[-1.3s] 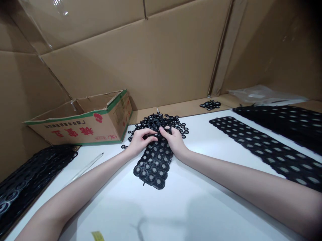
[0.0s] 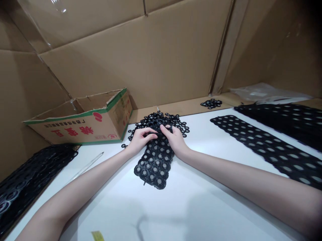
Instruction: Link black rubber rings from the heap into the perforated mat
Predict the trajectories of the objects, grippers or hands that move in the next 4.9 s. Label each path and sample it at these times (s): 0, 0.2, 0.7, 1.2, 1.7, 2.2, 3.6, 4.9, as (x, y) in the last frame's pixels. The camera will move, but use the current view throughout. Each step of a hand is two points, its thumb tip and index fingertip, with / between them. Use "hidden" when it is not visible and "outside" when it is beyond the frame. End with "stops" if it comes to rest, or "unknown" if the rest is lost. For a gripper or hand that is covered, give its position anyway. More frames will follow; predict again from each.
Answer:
black perforated rubber mat: (156, 159) (155, 157) (156, 154) (157, 152) (157, 151) (157, 152) (158, 150) (159, 147)
left hand: (157, 135)/(158, 134) (156, 132)/(157, 133) (152, 129)/(153, 132) (151, 128)/(151, 132) (152, 128)/(152, 131) (152, 128)/(152, 131) (153, 135)/(150, 122) (152, 132)/(150, 133)
right hand: (161, 125)/(166, 134) (162, 123)/(166, 133) (157, 129)/(161, 134) (156, 130)/(158, 133) (156, 129)/(159, 133) (157, 128)/(158, 132) (158, 127)/(159, 130) (161, 124)/(160, 133)

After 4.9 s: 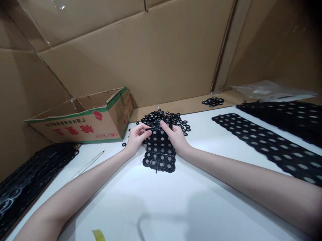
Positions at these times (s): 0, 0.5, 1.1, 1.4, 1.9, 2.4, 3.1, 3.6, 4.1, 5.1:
black perforated rubber mat: (159, 146) (160, 146) (159, 146) (159, 145) (159, 146) (158, 147) (153, 143) (144, 151) (138, 158) (144, 162)
white pen-shaped tool: (89, 164) (89, 164) (89, 164) (89, 164) (85, 163) (82, 162) (80, 147) (106, 143) (109, 142) (114, 140)
left hand: (153, 131)/(150, 131) (153, 131)/(149, 132) (153, 129)/(148, 135) (153, 130)/(150, 126) (126, 144)/(130, 137) (98, 157)/(97, 155) (93, 147)/(94, 149) (123, 156)/(125, 147) (121, 153)/(126, 152) (128, 139)/(133, 153)
right hand: (161, 122)/(161, 132) (161, 122)/(161, 132) (161, 123)/(163, 135) (160, 123)/(159, 131) (157, 127)/(156, 129) (153, 132)/(153, 129) (152, 129)/(150, 122) (160, 135)/(158, 127) (163, 137)/(158, 134) (150, 146)/(149, 147)

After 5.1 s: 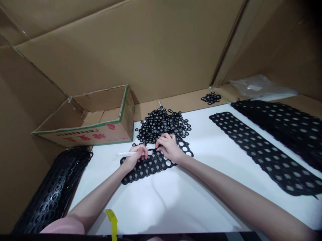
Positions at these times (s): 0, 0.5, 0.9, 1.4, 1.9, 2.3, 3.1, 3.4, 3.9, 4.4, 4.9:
white pen-shaped tool: (135, 154) (136, 159) (139, 159) (134, 159) (136, 161) (132, 158) (133, 159) (134, 159) (134, 157) (133, 166) (136, 168)
left hand: (143, 148)/(146, 156) (151, 151)/(150, 160) (154, 152)/(149, 162) (149, 152)/(146, 163) (153, 154)/(149, 165) (148, 152)/(144, 164) (146, 150)/(143, 162) (148, 150)/(144, 162) (148, 151)/(144, 162) (150, 158)/(146, 169) (154, 160)/(151, 170)
right hand: (158, 147)/(157, 148) (159, 147)/(157, 149) (159, 147)/(157, 149) (160, 153)/(156, 149) (163, 152)/(156, 150) (160, 154)/(154, 149) (154, 150)/(154, 151) (155, 151)/(154, 152) (155, 153)/(154, 152) (157, 157)/(154, 153) (165, 154)/(155, 151)

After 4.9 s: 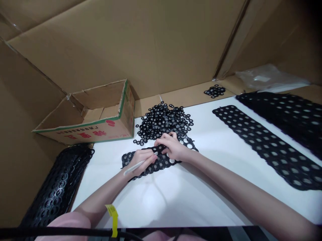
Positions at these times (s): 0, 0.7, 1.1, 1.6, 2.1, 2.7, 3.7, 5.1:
black perforated rubber mat: (159, 159) (156, 159) (155, 160) (158, 159) (158, 160) (169, 146) (175, 147) (177, 144)
white pen-shaped tool: (138, 165) (127, 160) (110, 153) (105, 152) stops
left hand: (156, 156)/(153, 166) (141, 150)/(140, 150) (107, 156)/(105, 156) (146, 156)/(146, 149) (157, 152)/(156, 145) (164, 140)/(163, 127) (171, 134)/(170, 135) (164, 116)/(168, 114)
right hand: (167, 150)/(156, 147) (162, 150)/(157, 145) (166, 144)/(164, 143) (170, 168)/(165, 167) (170, 168)/(170, 168) (169, 161)/(165, 143) (170, 140)/(168, 137) (176, 132)/(172, 128)

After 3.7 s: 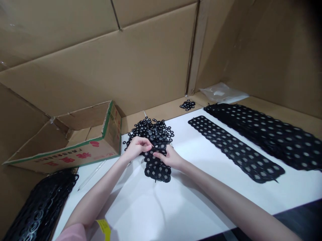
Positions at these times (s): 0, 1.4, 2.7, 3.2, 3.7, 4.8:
left hand: (153, 148)/(152, 149) (146, 131)/(149, 129) (160, 142)/(161, 146) (158, 141)/(159, 146) (157, 137)/(159, 142) (162, 143)/(161, 143)
right hand: (153, 153)/(151, 151) (157, 145)/(154, 141) (154, 148)/(158, 155) (154, 150)/(164, 157) (156, 147)/(162, 152) (162, 144)/(164, 145)

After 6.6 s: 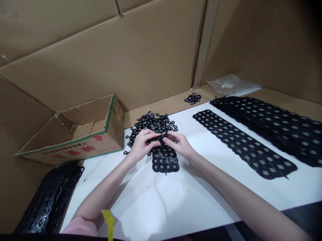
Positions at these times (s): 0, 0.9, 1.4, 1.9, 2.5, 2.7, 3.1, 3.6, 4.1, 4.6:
white pen-shaped tool: (96, 167) (95, 167) (91, 166) (143, 151) (150, 161) (154, 161) (155, 163) (131, 175) (105, 173) (115, 166)
left hand: (161, 143)/(162, 135) (101, 164)/(101, 164) (104, 157)/(104, 158) (141, 139)/(154, 144) (156, 151)/(160, 150) (159, 151)/(159, 152) (160, 149)/(158, 152) (141, 162)/(141, 159) (104, 166)/(112, 162) (165, 142)/(167, 136)
right hand: (163, 139)/(164, 140) (160, 145)/(166, 147) (160, 147)/(166, 148) (161, 143)/(162, 143) (160, 143)/(167, 146) (162, 142)/(170, 146) (162, 143)/(170, 147) (163, 142)/(168, 145) (162, 142)/(167, 145) (161, 142)/(162, 143)

